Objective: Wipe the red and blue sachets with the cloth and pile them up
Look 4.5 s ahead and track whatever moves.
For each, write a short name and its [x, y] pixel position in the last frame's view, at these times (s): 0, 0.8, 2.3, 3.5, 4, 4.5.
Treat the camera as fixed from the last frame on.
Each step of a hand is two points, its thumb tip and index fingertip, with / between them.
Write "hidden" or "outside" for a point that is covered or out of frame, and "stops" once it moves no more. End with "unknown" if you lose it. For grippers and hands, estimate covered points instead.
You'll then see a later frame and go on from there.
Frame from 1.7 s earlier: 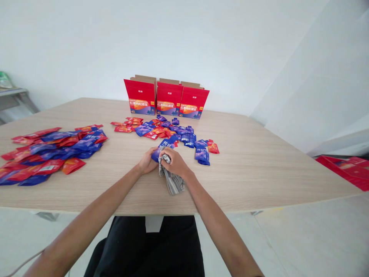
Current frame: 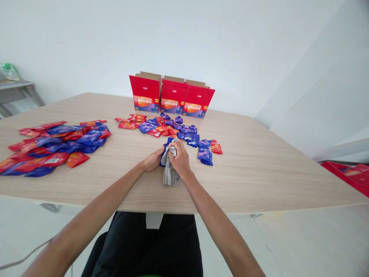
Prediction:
grey striped cloth: [171, 169] [171, 173] [173, 181] [174, 183] stops
blue sachet: [166, 150] [168, 146] [162, 145] [161, 145] [131, 127] hidden
left hand: [166, 146]/[173, 149] [166, 146]/[173, 150] [155, 138]/[167, 139] [154, 138]/[166, 137] [130, 124]/[136, 127] unknown
right hand: [170, 151]/[167, 147] [166, 155]/[162, 153] [161, 165]/[156, 164] [162, 167]/[156, 167] stops

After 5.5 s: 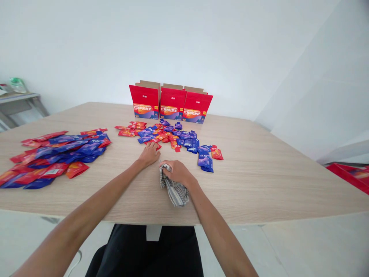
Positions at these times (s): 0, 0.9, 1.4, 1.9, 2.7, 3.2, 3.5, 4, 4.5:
grey striped cloth: [175, 190] [172, 174] [163, 182] [169, 173] [167, 178] [170, 171] [168, 172] [167, 181] [167, 172]
red sachet: [155, 145] [160, 157] [155, 159] [159, 167] [157, 168] [161, 166] [159, 156] [163, 154] [159, 168]
left hand: [159, 151]/[160, 148] [161, 154]/[168, 154] [160, 155]/[163, 158] [169, 159]/[173, 162] [166, 158]/[169, 161] [167, 158]/[173, 158] [165, 156]/[166, 153] [162, 154]/[166, 155] [168, 158]/[174, 161]
right hand: [163, 169]/[159, 168] [176, 153]/[174, 150] [157, 170]/[154, 161] [171, 156]/[172, 151] [165, 162]/[163, 157] [172, 156]/[172, 152] [172, 157]/[173, 154] [162, 166]/[159, 163] [170, 157]/[167, 152]

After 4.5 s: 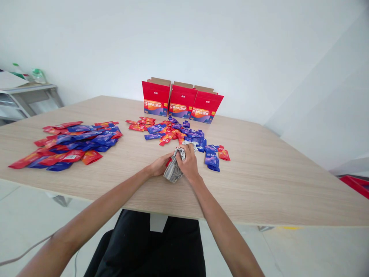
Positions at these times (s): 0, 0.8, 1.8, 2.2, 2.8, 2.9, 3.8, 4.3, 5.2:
grey striped cloth: [175, 167] [174, 168] [172, 174] [175, 167] [172, 170] [172, 171] [173, 173] [173, 171] [173, 178]
red sachet: [170, 161] [170, 159] [170, 148] [151, 137] [92, 129] [99, 127] hidden hidden hidden
red sachet: [165, 140] [165, 140] [165, 140] [165, 140] [165, 140] [165, 140] [168, 145] [169, 147] [174, 146]
left hand: [176, 154]/[181, 157] [173, 153]/[180, 152] [168, 146]/[174, 146] [158, 138]/[157, 132] [102, 128]/[94, 129] [107, 130]/[102, 129] unknown
right hand: [178, 152]/[176, 148] [176, 153]/[174, 149] [170, 159]/[166, 154] [179, 151]/[177, 148] [173, 155]/[171, 151] [172, 156]/[170, 152] [173, 157]/[169, 153] [174, 156]/[171, 152] [168, 164]/[165, 161]

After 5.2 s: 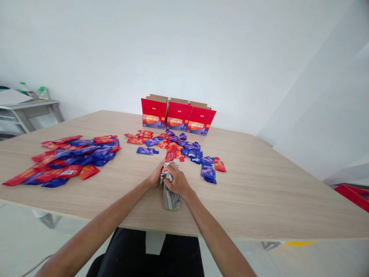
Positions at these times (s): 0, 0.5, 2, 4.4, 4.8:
red sachet: [171, 159] [171, 162] [166, 162] [73, 138] hidden
left hand: [167, 159]/[173, 166] [169, 162]/[177, 166] [168, 162]/[169, 160] [90, 135]/[88, 143] [140, 152]/[141, 148]
right hand: [166, 177]/[162, 174] [171, 171]/[168, 169] [173, 171]/[169, 169] [175, 168]/[172, 165] [174, 169]/[171, 166]

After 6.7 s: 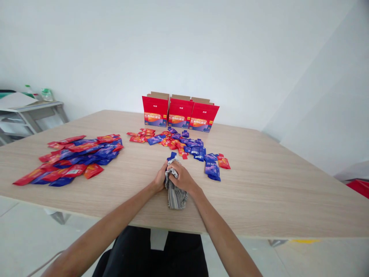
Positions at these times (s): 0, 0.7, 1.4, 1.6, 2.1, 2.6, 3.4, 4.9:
grey striped cloth: [175, 192] [175, 194] [178, 177] [174, 184] [175, 183] [174, 186] [176, 183] [175, 190]
blue sachet: [171, 161] [167, 161] [166, 164] [166, 164] [171, 169] [172, 164] [173, 170] [157, 156]
left hand: [170, 159]/[176, 165] [164, 157]/[170, 161] [168, 159]/[171, 157] [163, 157]/[172, 157] [175, 164]/[182, 166] [171, 161]/[178, 164] [174, 163]/[182, 166] [154, 147]/[160, 149]
right hand: [171, 174]/[167, 173] [168, 178]/[164, 176] [182, 165]/[181, 164] [174, 171]/[172, 170] [177, 164]/[175, 162] [173, 168]/[170, 166] [178, 164]/[176, 162] [172, 173]/[169, 171]

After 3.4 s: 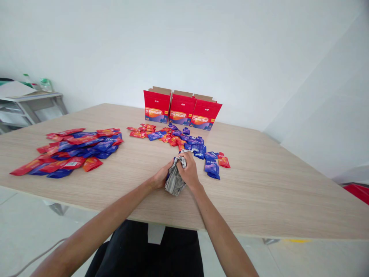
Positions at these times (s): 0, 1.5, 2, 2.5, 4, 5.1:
grey striped cloth: [175, 179] [174, 187] [174, 187] [174, 188] [177, 181] [174, 185]
blue sachet: [172, 166] [156, 152] [94, 126] [91, 135] hidden hidden
left hand: [174, 160]/[182, 163] [154, 143]/[161, 145] [101, 129]/[95, 124] [102, 134]/[92, 135] [182, 149]/[187, 151] [175, 153]/[176, 160]
right hand: [178, 160]/[176, 158] [172, 169]/[168, 168] [172, 170]/[168, 167] [172, 170]/[167, 168] [178, 166]/[175, 163] [171, 167]/[168, 165]

